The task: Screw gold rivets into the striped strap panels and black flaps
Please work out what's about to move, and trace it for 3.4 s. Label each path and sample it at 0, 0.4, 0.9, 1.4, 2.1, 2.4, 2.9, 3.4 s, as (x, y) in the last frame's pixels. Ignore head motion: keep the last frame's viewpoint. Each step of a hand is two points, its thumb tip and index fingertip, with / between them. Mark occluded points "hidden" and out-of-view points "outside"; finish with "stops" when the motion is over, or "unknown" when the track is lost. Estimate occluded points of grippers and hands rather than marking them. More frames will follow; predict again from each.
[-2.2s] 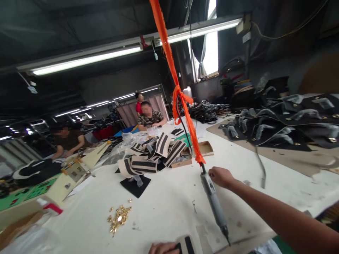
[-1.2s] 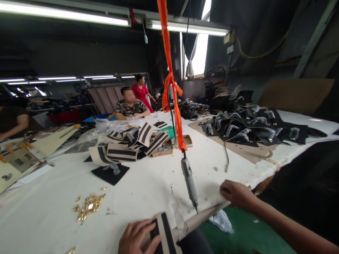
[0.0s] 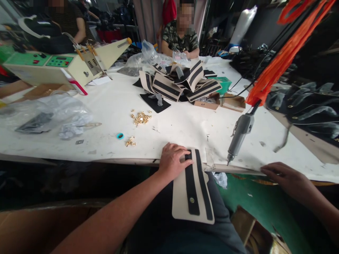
gray hanging electric screwdriver: (239, 135) (239, 135) (239, 135) (239, 135) (239, 135) (239, 135) (233, 135) (215, 129)
small gold screw: hidden (203, 163) (187, 156) stops
right hand: (265, 170)/(263, 172) (207, 163)/(206, 166) (189, 156)/(188, 158) (189, 157)/(189, 158) (190, 154)/(189, 157) (233, 142)/(247, 134) (222, 136)/(226, 138) (195, 135)/(200, 141)

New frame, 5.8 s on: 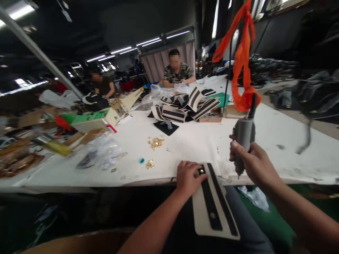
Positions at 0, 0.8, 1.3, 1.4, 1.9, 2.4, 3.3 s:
gray hanging electric screwdriver: (243, 143) (265, 146) stops
black flap with striped beige back: (212, 201) (212, 202) (204, 177) (205, 179) (194, 175) (195, 180) (196, 181)
right hand: (231, 143)/(230, 145) (222, 198)/(212, 191) (206, 169)/(209, 173) (205, 169)/(207, 171) (204, 197)/(205, 191) (201, 196)/(200, 195) (215, 195)/(211, 189)

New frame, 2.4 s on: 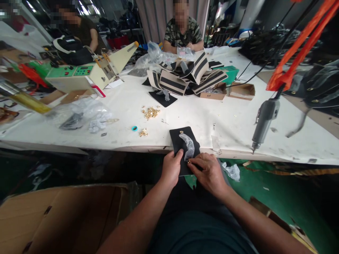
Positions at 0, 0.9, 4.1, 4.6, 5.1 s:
black flap with striped beige back: (163, 98) (163, 98) (155, 164) (143, 176) (139, 171)
left hand: (184, 149)/(185, 152) (184, 151)/(185, 153) (147, 158)/(152, 157) (140, 169)/(145, 167) (139, 166)/(142, 165)
right hand: (190, 163)/(188, 162) (203, 162)/(200, 157) (168, 176)/(167, 161) (143, 132)/(141, 131) (145, 134)/(148, 135)

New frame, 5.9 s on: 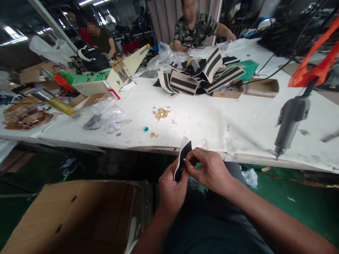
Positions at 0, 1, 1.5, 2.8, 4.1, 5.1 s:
black flap with striped beige back: (182, 161) (187, 168) (192, 167) (209, 169) (211, 171) (208, 160)
left hand: (186, 169)/(184, 160) (191, 176)/(188, 163) unknown

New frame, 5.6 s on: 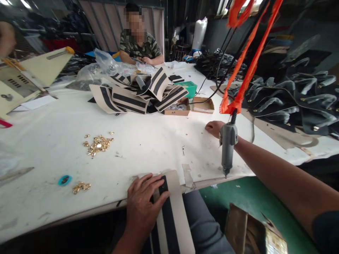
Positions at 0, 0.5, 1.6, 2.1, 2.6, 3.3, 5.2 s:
gray hanging electric screwdriver: (228, 147) (228, 147) (228, 147) (228, 147) (228, 147) (204, 172) hidden
black flap with striped beige back: (169, 214) (170, 221) (167, 228) (167, 230) (168, 225) stops
right hand: (207, 128)/(208, 129) (246, 134)/(244, 135) (166, 189)/(167, 191) (165, 188)/(167, 191) unknown

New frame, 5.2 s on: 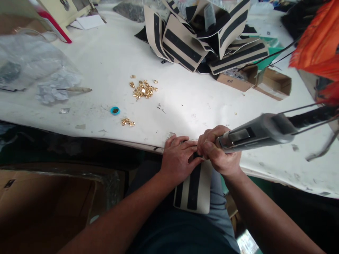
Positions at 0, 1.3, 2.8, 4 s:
black flap with striped beige back: (193, 181) (196, 182) (110, 182) (113, 191)
small gold screw: hidden (199, 153) hidden (129, 207)
left hand: (200, 156)/(200, 150) (201, 159)/(202, 152) (102, 188)/(111, 175) (92, 191)/(110, 181)

